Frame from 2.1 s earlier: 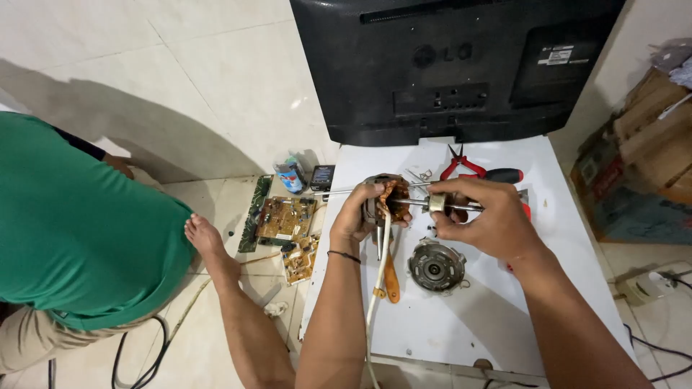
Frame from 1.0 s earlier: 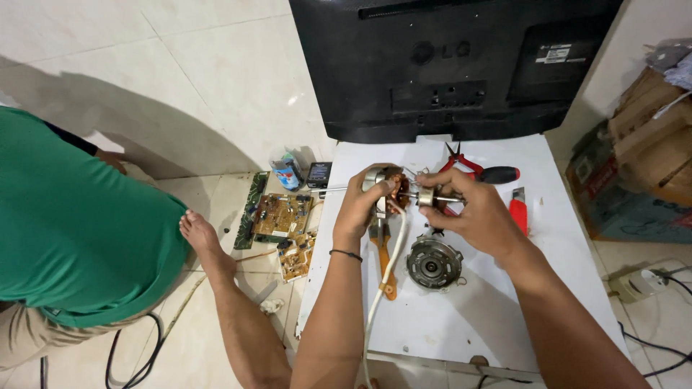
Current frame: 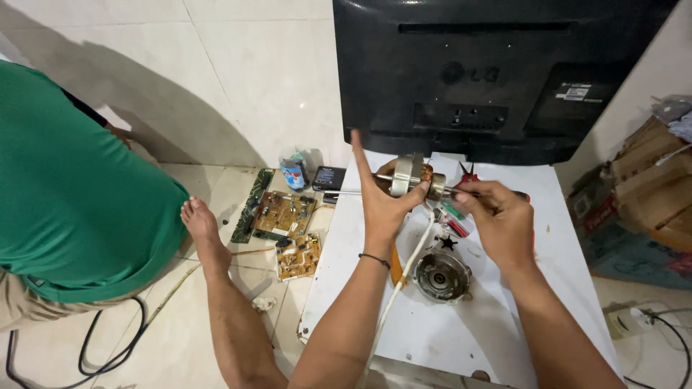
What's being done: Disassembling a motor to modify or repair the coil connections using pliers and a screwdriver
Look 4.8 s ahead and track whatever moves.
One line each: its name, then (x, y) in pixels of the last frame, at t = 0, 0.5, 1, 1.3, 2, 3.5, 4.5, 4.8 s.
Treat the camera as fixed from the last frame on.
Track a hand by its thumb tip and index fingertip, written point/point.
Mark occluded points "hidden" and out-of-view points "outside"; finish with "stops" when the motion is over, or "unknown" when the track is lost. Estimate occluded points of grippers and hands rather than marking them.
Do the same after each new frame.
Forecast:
motor stator with copper coils and white cord: (418, 178) (420, 181) (418, 184) (420, 190) (417, 196) (424, 200) stops
metal rotor with long shaft: (437, 187) (432, 190) (432, 191) (433, 194) (427, 199) (435, 206) stops
silver motor end cap: (401, 176) (400, 178) (401, 180) (402, 184) (400, 193) (410, 192) stops
left hand: (428, 188)/(360, 133) (426, 189)/(414, 151) (433, 188)/(417, 154) (409, 174)/(416, 159) (392, 170)/(414, 163) (405, 177)/(419, 166) stops
right hand: (454, 197)/(460, 189) (451, 196)/(453, 195) (449, 197)/(453, 197) (455, 204)/(452, 197) (431, 212)/(445, 179) (428, 222)/(439, 189) stops

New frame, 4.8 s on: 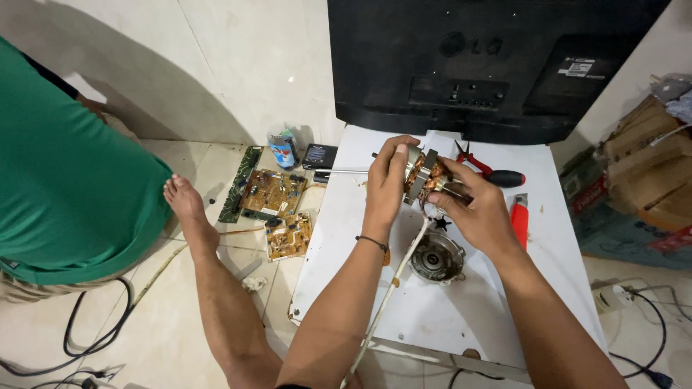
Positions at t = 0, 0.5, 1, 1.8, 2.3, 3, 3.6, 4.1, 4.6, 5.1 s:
motor stator with copper coils and white cord: (423, 176) (414, 171) (424, 167) (434, 173) (454, 165) (459, 164) (456, 166) (454, 172) (450, 165) (443, 157)
metal rotor with long shaft: (437, 183) (424, 177) (432, 176) (429, 184) (453, 174) (459, 174) (455, 172) (454, 174) (451, 166) (449, 160)
silver motor end cap: (408, 164) (399, 165) (406, 163) (424, 151) (451, 147) (458, 145) (454, 149) (451, 155) (443, 151) (425, 152)
left hand: (402, 148)/(418, 142) (391, 147)/(410, 141) (443, 177)/(417, 137) (420, 152)/(420, 142) (455, 173)/(434, 137) (457, 166)/(434, 139) (446, 173)/(430, 145) (443, 179)/(430, 149) (443, 166)/(419, 148) (445, 162)/(412, 144)
right hand: (427, 198)/(439, 160) (436, 191)/(436, 180) (439, 188)/(441, 184) (440, 183)/(451, 155) (461, 174)/(472, 151) (460, 166)/(480, 147) (465, 173)/(472, 151) (462, 178)/(472, 161) (456, 183)/(484, 136) (460, 173)/(463, 161)

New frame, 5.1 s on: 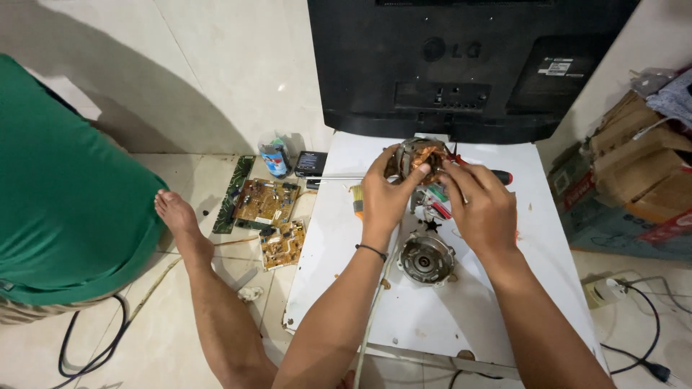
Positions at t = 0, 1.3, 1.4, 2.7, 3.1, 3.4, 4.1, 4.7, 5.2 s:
motor stator with copper coils and white cord: (426, 161) (428, 166) (433, 165) (431, 177) (436, 171) (439, 171) (431, 172) stops
metal rotor with long shaft: (431, 164) (425, 171) (431, 168) (424, 175) (428, 173) (430, 173) (427, 174) stops
silver motor end cap: (408, 157) (417, 156) (423, 154) (406, 165) (408, 166) (411, 166) (410, 170) (418, 173) (418, 172)
left hand: (428, 166)/(396, 149) (436, 184)/(407, 144) (442, 187)/(416, 144) (406, 158)/(410, 150) (425, 171)/(412, 153) (431, 175)/(418, 154) (396, 159)/(400, 163) (400, 158)/(416, 156) (406, 156)/(415, 153)
right hand: (443, 176)/(444, 165) (432, 187)/(437, 186) (438, 184)/(440, 183) (448, 180)/(435, 185) (446, 181)/(439, 174) (449, 176)/(441, 173) (414, 199)/(445, 147) stops

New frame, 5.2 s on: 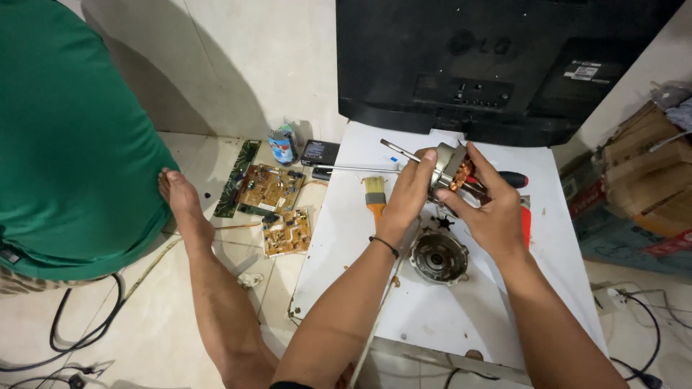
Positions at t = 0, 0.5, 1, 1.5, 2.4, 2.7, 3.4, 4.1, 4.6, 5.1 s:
silver motor end cap: (441, 168) (440, 165) (442, 168) (437, 167) (424, 160) (431, 163) (434, 166) (430, 164) (433, 166) (437, 166)
left hand: (433, 149)/(438, 148) (432, 148)/(437, 150) (431, 147)/(431, 149) (431, 149)/(431, 147) (406, 144)/(430, 157) (419, 143)/(424, 150) (419, 148)/(424, 148) (415, 143)/(417, 146) (419, 146)/(421, 146) (424, 153)/(443, 159)
right hand: (435, 195)/(470, 145) (440, 187)/(470, 145) (450, 173)/(466, 150) (443, 184)/(455, 157) (443, 183)/(467, 145) (439, 184)/(463, 147) (449, 181)/(468, 148) (444, 184)/(465, 147) stops

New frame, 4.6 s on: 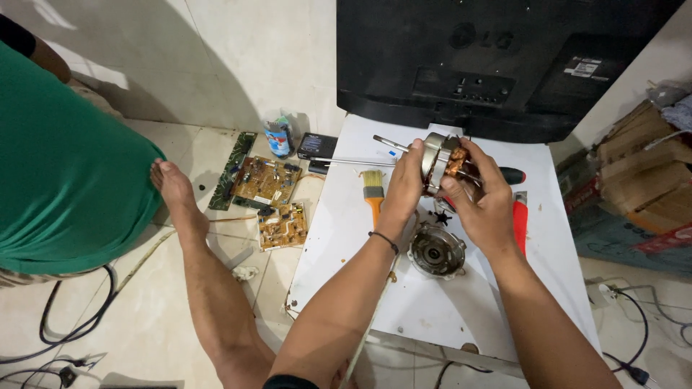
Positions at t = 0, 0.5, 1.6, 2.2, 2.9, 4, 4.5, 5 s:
motor stator with copper coils and white cord: (449, 165) (450, 164) (446, 167) (441, 173) (435, 179) stops
metal rotor with long shaft: (443, 165) (445, 164) (444, 169) (440, 173) (434, 179) (437, 172) (436, 174) (431, 169)
left hand: (417, 139)/(419, 139) (422, 146)/(441, 152) (422, 133)/(417, 144) (433, 137)/(423, 152) (428, 137)/(426, 161) (436, 151)/(432, 157) (429, 145)/(432, 160) (453, 162)/(431, 163)
right hand: (442, 178)/(464, 139) (439, 179)/(466, 140) (422, 194)/(474, 140) (429, 193)/(457, 147) (434, 198)/(443, 153) (432, 192)/(451, 158) stops

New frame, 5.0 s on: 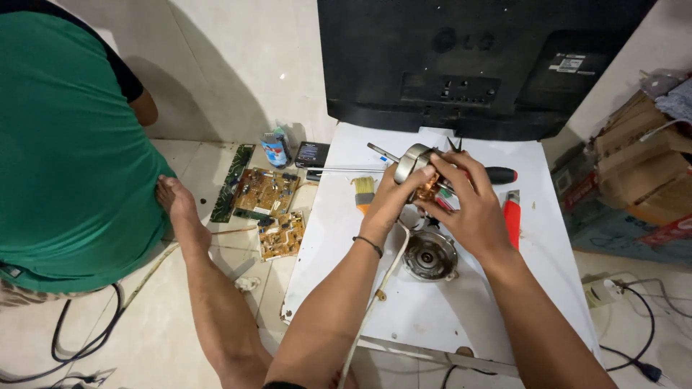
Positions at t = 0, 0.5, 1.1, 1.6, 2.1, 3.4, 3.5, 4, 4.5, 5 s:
motor stator with copper coils and white cord: (425, 178) (421, 169) (421, 170) (421, 168) (415, 165) (395, 164) (396, 164) (402, 167) (415, 172) (416, 178)
metal rotor with long shaft: (421, 173) (418, 169) (415, 168) (416, 170) (411, 167) (395, 163) (396, 162) (401, 164) (414, 173) (415, 175)
silver motor end cap: (410, 163) (401, 159) (399, 160) (402, 162) (398, 161) (371, 154) (372, 155) (379, 156) (393, 160) (397, 162)
left hand: (441, 165)/(423, 167) (426, 160)/(413, 163) (423, 162)/(410, 152) (426, 167)/(412, 154) (422, 164)/(407, 154) (389, 148)/(392, 158) (391, 149)/(393, 159) (401, 151)/(398, 163) (411, 157)/(396, 162) (419, 160)/(411, 171)
right hand: (420, 196)/(434, 157) (436, 183)/(436, 172) (438, 183)/(433, 175) (432, 182)/(436, 182) (460, 167)/(441, 176) (442, 180)/(446, 162) (435, 183)/(446, 164) (426, 190)/(440, 166) (413, 192)/(432, 163) (427, 188)/(427, 175)

